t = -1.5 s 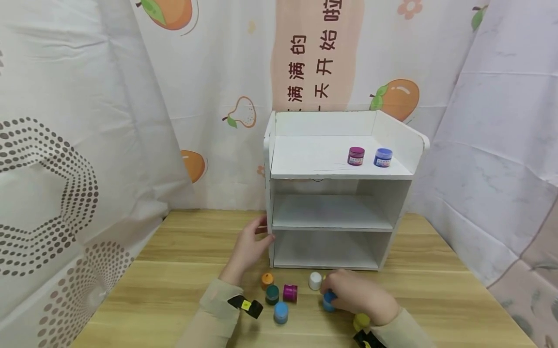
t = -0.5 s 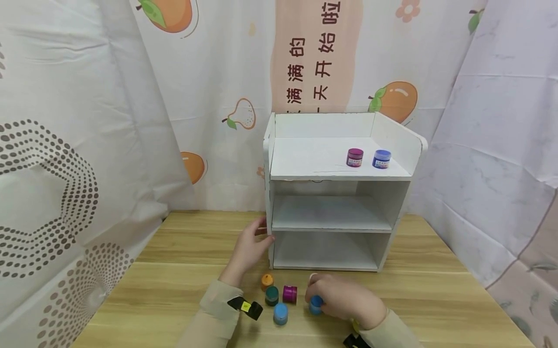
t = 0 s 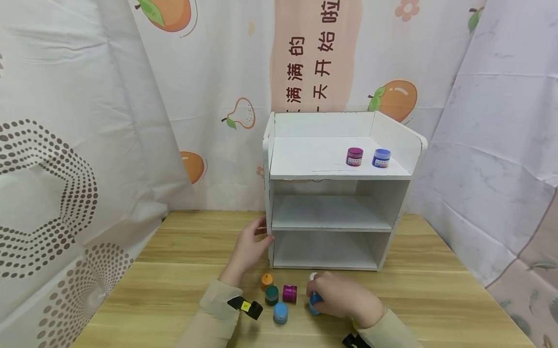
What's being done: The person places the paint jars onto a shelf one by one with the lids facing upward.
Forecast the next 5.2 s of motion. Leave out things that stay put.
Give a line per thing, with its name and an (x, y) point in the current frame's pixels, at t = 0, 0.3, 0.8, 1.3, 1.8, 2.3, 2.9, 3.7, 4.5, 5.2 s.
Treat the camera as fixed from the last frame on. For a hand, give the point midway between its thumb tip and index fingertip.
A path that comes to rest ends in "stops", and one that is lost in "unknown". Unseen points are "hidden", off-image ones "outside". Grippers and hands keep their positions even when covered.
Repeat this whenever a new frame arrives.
light blue paint jar: (315, 304) (314, 304) (315, 304) (314, 304) (314, 305) (314, 305) (314, 303) (320, 292) (330, 280) (337, 256)
right hand: (318, 308) (318, 307) (318, 309) (317, 307) (319, 305) (318, 309) (317, 310) (322, 299) (333, 286) (339, 262)

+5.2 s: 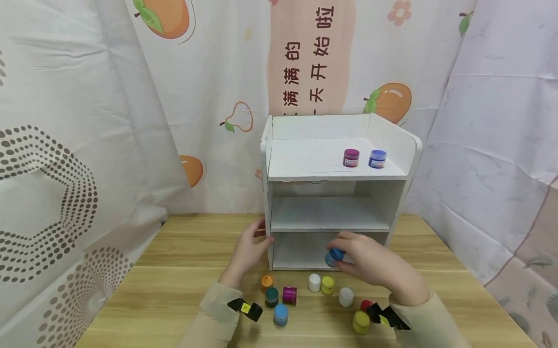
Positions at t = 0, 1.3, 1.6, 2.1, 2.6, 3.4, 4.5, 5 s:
light blue paint jar: (335, 256) (342, 189) (340, 173) (334, 159) (327, 157) (321, 159) stops
right hand: (337, 262) (346, 193) (347, 175) (339, 158) (330, 155) (325, 157) (331, 150) (336, 173)

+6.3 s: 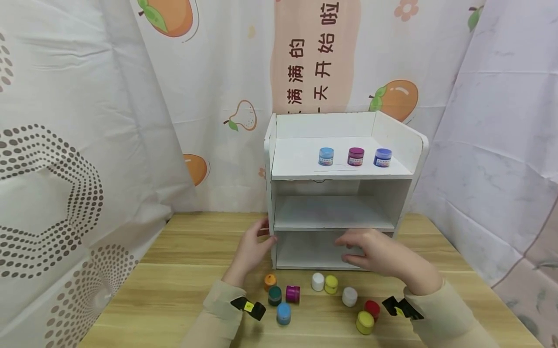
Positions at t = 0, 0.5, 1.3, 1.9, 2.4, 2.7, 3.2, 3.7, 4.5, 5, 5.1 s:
white paint jar: (350, 297) (350, 297) (349, 296) (352, 294) (364, 288) (365, 288) (365, 288) (369, 288) stops
right hand: (344, 256) (349, 278) (352, 299) (354, 298) (368, 291) (369, 289) (372, 290) (377, 288) (379, 289) (377, 284) (377, 285)

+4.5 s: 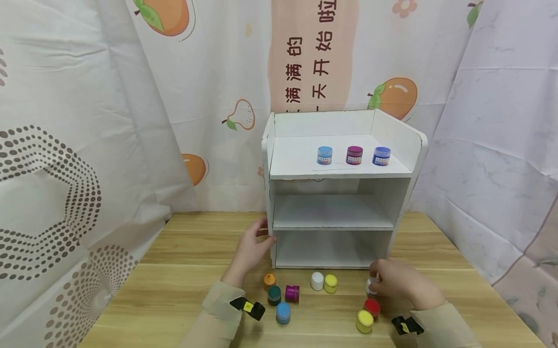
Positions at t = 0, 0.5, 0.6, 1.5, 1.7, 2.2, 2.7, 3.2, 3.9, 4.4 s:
white paint jar: (371, 286) (372, 286) (372, 286) (371, 285) (371, 285) (370, 281) (369, 276) (358, 274) (336, 248) (325, 215)
right hand: (378, 288) (376, 282) (376, 283) (378, 290) (378, 290) (376, 285) (373, 282) (362, 279) (342, 252) (332, 220)

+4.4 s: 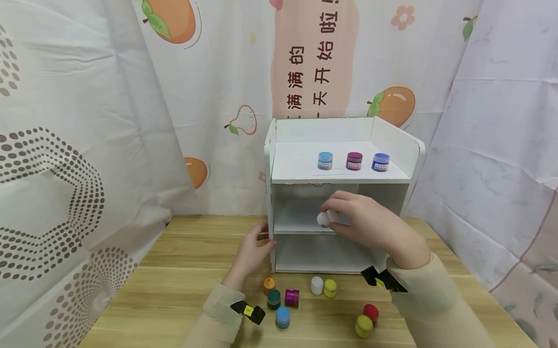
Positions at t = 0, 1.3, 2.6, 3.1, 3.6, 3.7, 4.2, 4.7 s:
white paint jar: (325, 218) (298, 165) (292, 162) stops
right hand: (332, 224) (301, 165) (294, 160) (293, 158) (302, 167) (306, 172) (322, 205) (338, 235)

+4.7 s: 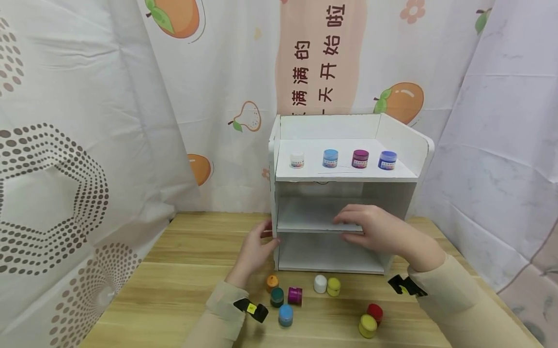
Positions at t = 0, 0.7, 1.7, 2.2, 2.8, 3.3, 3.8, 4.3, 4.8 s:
red paint jar: (375, 312) (375, 312) (375, 312) (375, 310) (372, 294) stops
right hand: (343, 235) (366, 281) (383, 319) (386, 319) (384, 300) (379, 299) (383, 300) (376, 296) (381, 303)

